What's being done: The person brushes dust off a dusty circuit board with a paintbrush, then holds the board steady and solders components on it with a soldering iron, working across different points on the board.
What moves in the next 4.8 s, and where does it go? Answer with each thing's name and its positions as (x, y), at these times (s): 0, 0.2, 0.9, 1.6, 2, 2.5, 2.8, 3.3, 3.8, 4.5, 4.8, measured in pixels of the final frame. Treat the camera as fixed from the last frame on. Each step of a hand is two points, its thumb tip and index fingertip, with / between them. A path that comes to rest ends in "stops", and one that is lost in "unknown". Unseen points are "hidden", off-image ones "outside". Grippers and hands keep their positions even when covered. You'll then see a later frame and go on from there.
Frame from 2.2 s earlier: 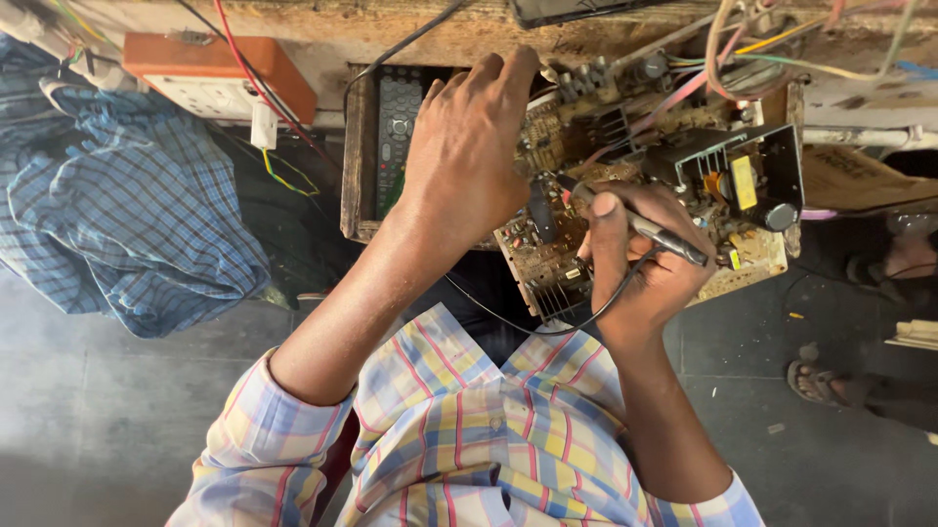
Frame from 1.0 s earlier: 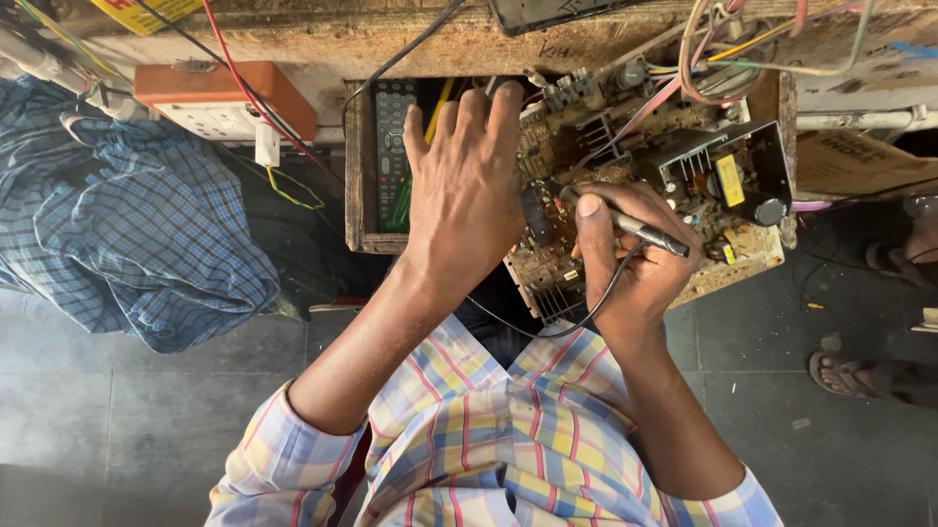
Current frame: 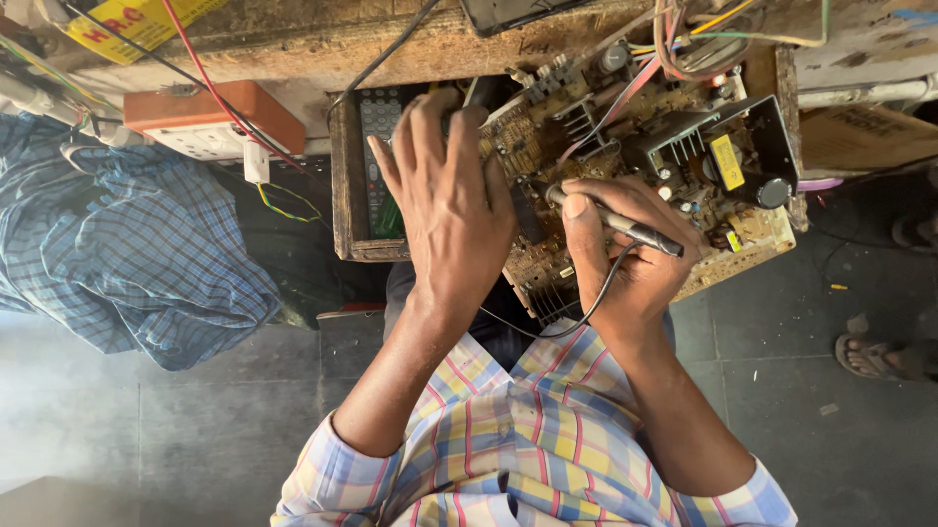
corded soldering iron: (610, 218) (608, 218) (609, 219) (609, 221) (610, 223) (608, 232) (609, 229) (588, 221) (551, 226) stops
left hand: (487, 166)/(475, 108) (485, 160)/(479, 137) (479, 156)/(479, 135) (496, 174)/(489, 172) (494, 164)/(484, 159) (479, 164)/(470, 143) (489, 161)/(473, 119) (467, 157)/(462, 137) (491, 181)/(484, 170) (485, 199)/(491, 160) (481, 195)/(487, 161)
right hand: (574, 198)/(572, 185) (571, 197)/(570, 183) (571, 198)/(570, 189) (569, 199)/(571, 191) (571, 202)/(569, 194) (569, 210)/(568, 203) (567, 209)/(567, 195) (547, 203)/(551, 188) (529, 206)/(526, 187) stops

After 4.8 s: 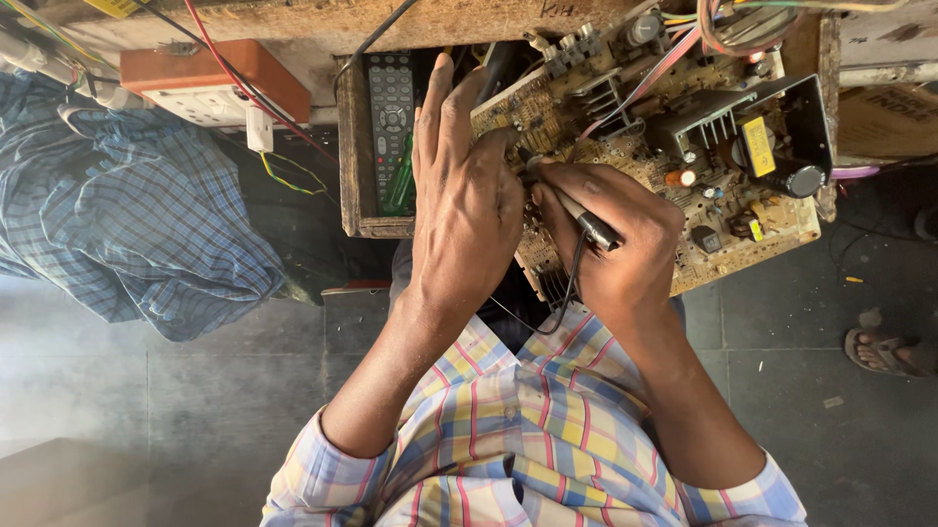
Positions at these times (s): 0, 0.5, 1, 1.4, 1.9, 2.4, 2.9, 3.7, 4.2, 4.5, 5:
corded soldering iron: (569, 205) (577, 207) (583, 209) (537, 264) (492, 277) (494, 278) (529, 274) (587, 197) (581, 194) stops
left hand: (495, 172)/(503, 136) (493, 169)/(500, 129) (492, 162)/(494, 126) (434, 240)/(438, 193) (426, 260)/(426, 215) (430, 251)/(418, 212) (424, 208)/(423, 188) (475, 165)/(501, 60) (479, 171)/(505, 62) (492, 171)/(508, 60) (490, 194)/(504, 82)
right hand: (543, 186)/(545, 162) (548, 186)/(550, 162) (553, 187)/(558, 163) (494, 237)/(495, 217) (471, 265)/(459, 241) (472, 267)/(460, 247) (492, 256)/(490, 234) (550, 182)/(567, 164) (547, 180)/(559, 160) stops

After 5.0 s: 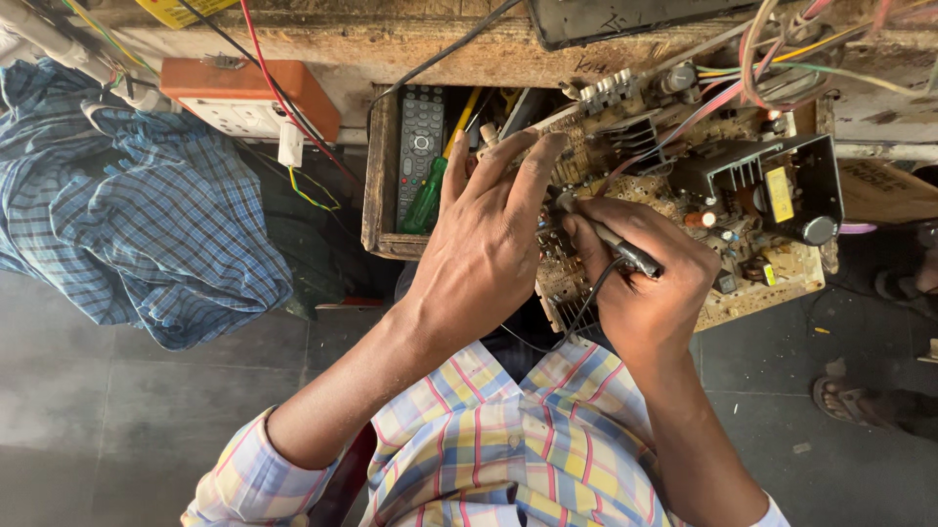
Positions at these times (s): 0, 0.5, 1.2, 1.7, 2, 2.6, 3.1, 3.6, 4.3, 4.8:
corded soldering iron: (605, 234) (605, 237) (618, 243) (609, 272) (583, 278) (583, 277) (585, 276) (609, 262) (596, 262) (626, 241)
left hand: (518, 226)/(548, 125) (513, 232)/(553, 147) (512, 223)/(559, 145) (515, 222)/(526, 177) (484, 234)/(486, 203) (446, 245)/(446, 223) (444, 246)/(452, 214) (527, 230)/(474, 120) (528, 227)/(479, 124) (526, 228)/(479, 128)
right hand: (577, 217)/(584, 198) (576, 223)/(583, 203) (581, 225)/(599, 204) (567, 256)/(584, 231) (552, 276)/(565, 248) (549, 270)/(557, 246) (552, 271)/(564, 243) (582, 233)/(584, 215) (568, 233)/(568, 210) (598, 225)/(611, 199)

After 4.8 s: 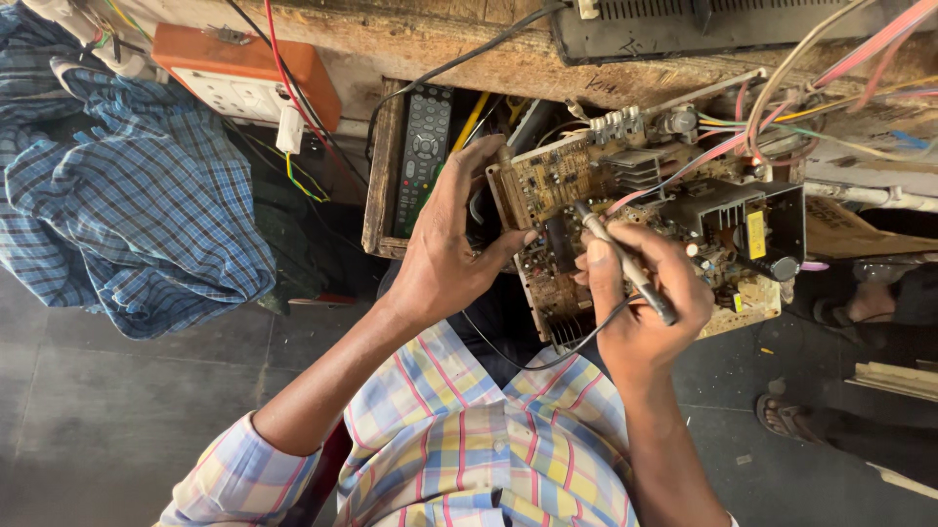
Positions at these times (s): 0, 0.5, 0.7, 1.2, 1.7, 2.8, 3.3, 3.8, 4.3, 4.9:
corded soldering iron: (624, 262) (611, 231) (607, 226) (606, 234) (621, 242) (625, 267) (620, 267) (612, 260) stops
left hand: (526, 240)/(493, 139) (526, 240)/(492, 141) (526, 240)/(492, 141) (529, 239)/(493, 138) (529, 172)/(522, 156) (527, 173)/(520, 164) (564, 164)/(557, 156) (565, 167)/(551, 156) (557, 165)/(551, 142) (561, 171)/(547, 153)
right hand: (599, 244)/(613, 221) (595, 207)/(609, 185) (593, 203)/(602, 184) (585, 209)/(595, 193) (601, 213)/(612, 201) (607, 237)/(615, 223) (597, 234)/(606, 222) (590, 234)/(600, 217) (592, 239)/(598, 216) (597, 237)/(600, 216)

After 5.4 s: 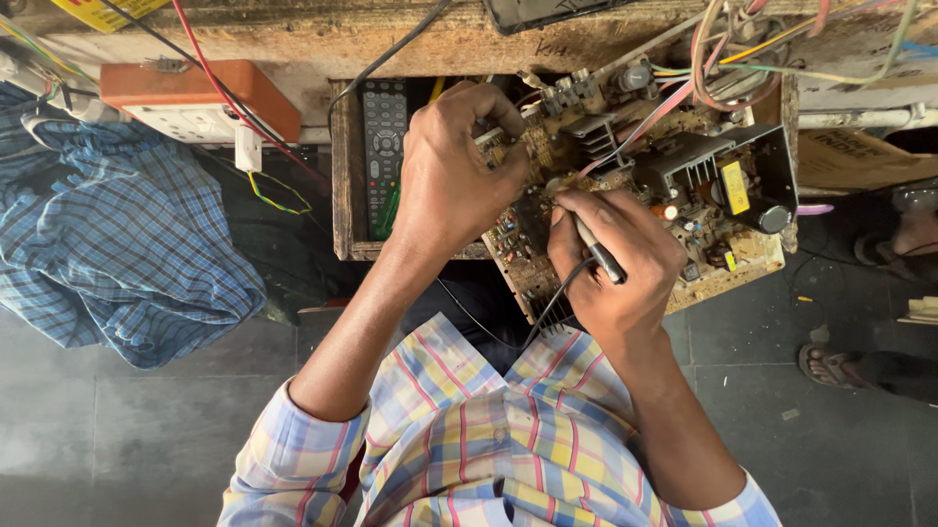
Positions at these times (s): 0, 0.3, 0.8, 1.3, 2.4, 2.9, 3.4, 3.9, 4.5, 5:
corded soldering iron: (588, 234) (587, 234) (591, 230) (580, 235) (601, 226) (590, 228) (585, 226) (567, 247) (559, 233) (557, 239)
left hand: (518, 150)/(506, 133) (512, 140)/(507, 129) (484, 127)/(482, 118) (441, 133)/(457, 123) (452, 140)/(457, 127) stops

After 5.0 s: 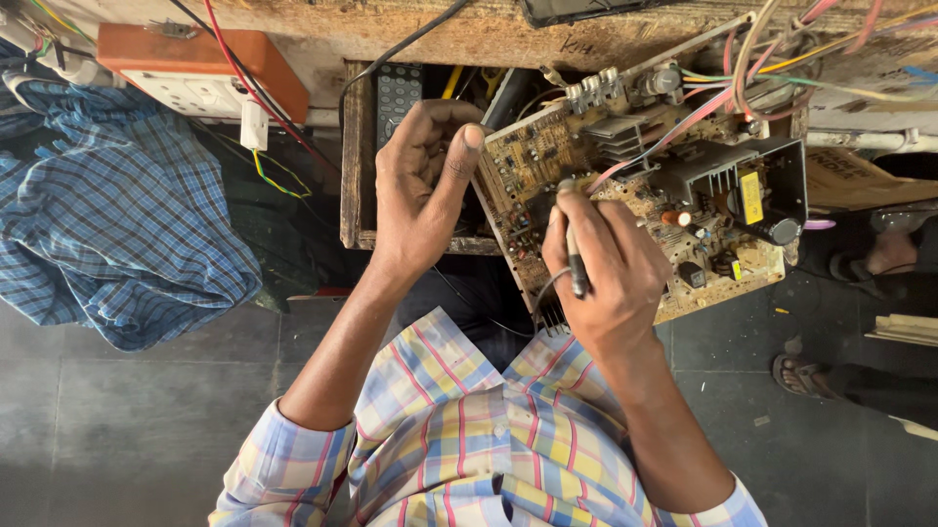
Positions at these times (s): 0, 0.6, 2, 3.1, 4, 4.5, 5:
corded soldering iron: (572, 239) (610, 235) (614, 229) (600, 239) (687, 291) (682, 285) (646, 257)
dusty circuit board: (640, 190) (634, 189) (623, 192) (621, 192) (630, 188) (639, 192) (640, 195)
right hand: (565, 209)/(567, 192) (585, 208)/(586, 191) (580, 200)/(586, 192) (572, 206)/(570, 197) (668, 253)/(668, 239) (657, 258)/(667, 240) (623, 234)/(629, 214)

